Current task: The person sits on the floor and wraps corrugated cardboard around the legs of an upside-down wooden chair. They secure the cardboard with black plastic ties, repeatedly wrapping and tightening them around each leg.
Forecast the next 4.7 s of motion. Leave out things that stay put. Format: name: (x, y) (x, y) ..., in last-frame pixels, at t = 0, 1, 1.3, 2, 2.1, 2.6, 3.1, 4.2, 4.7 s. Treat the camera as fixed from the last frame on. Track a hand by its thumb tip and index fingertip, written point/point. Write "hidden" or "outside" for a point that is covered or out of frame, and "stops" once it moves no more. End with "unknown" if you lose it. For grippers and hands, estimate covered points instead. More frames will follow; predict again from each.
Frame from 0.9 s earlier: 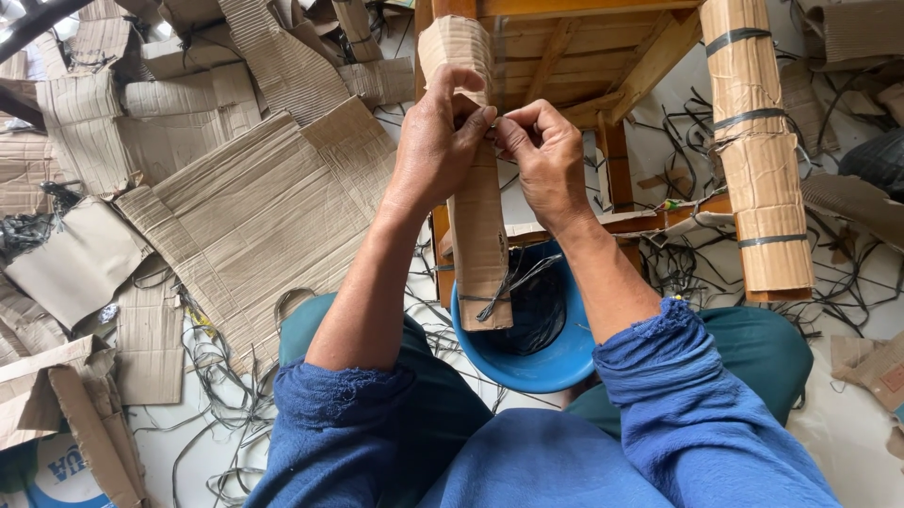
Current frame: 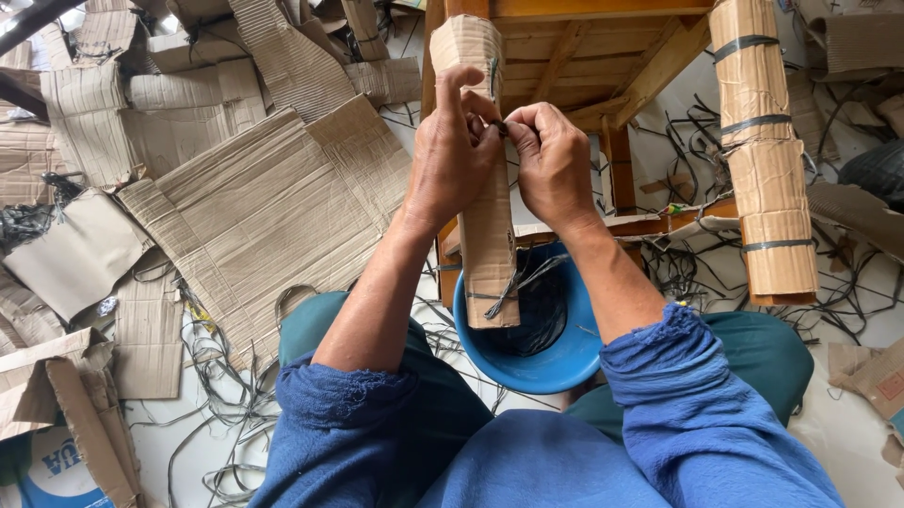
left hand: (487, 133)/(478, 83) (495, 134)/(495, 130) (498, 133)/(498, 125) (496, 138)/(492, 126) (496, 138)/(492, 126) (481, 143)/(484, 126) (472, 148)/(475, 138) unknown
right hand: (510, 118)/(510, 130) (505, 115)/(501, 129) (508, 111)/(502, 127) (504, 113)/(503, 131) (503, 114)/(503, 131) (518, 112)/(511, 139) (506, 115)/(497, 142) (560, 279)/(550, 278) (569, 303)/(570, 312)

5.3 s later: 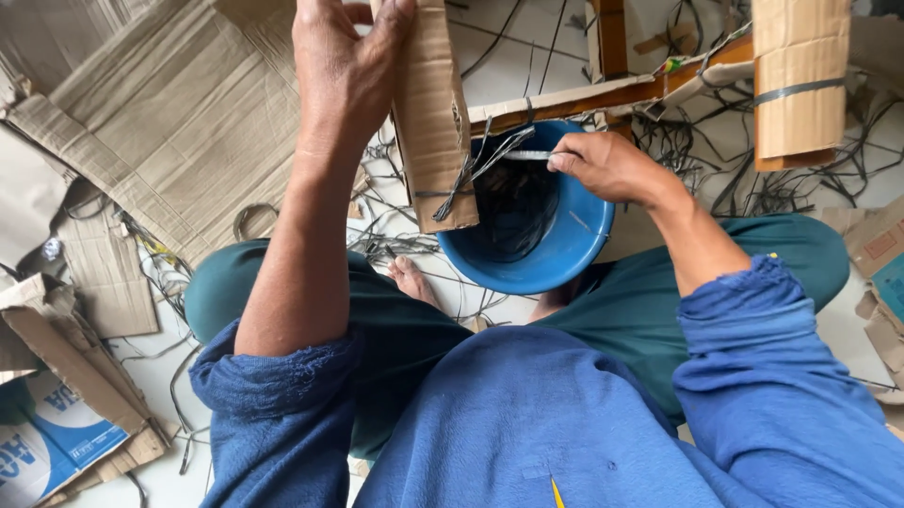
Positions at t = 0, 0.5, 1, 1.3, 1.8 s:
black plastic tie: (530, 155) outside outside outside outside
left hand: outside (377, 19)/outside outside outside/(348, 5) (399, 22)/(405, 45)
right hand: (554, 158)/(562, 171) outside/(568, 28) (416, 2)/(435, 55) outside/(457, 20) (413, 25)/(406, 26)

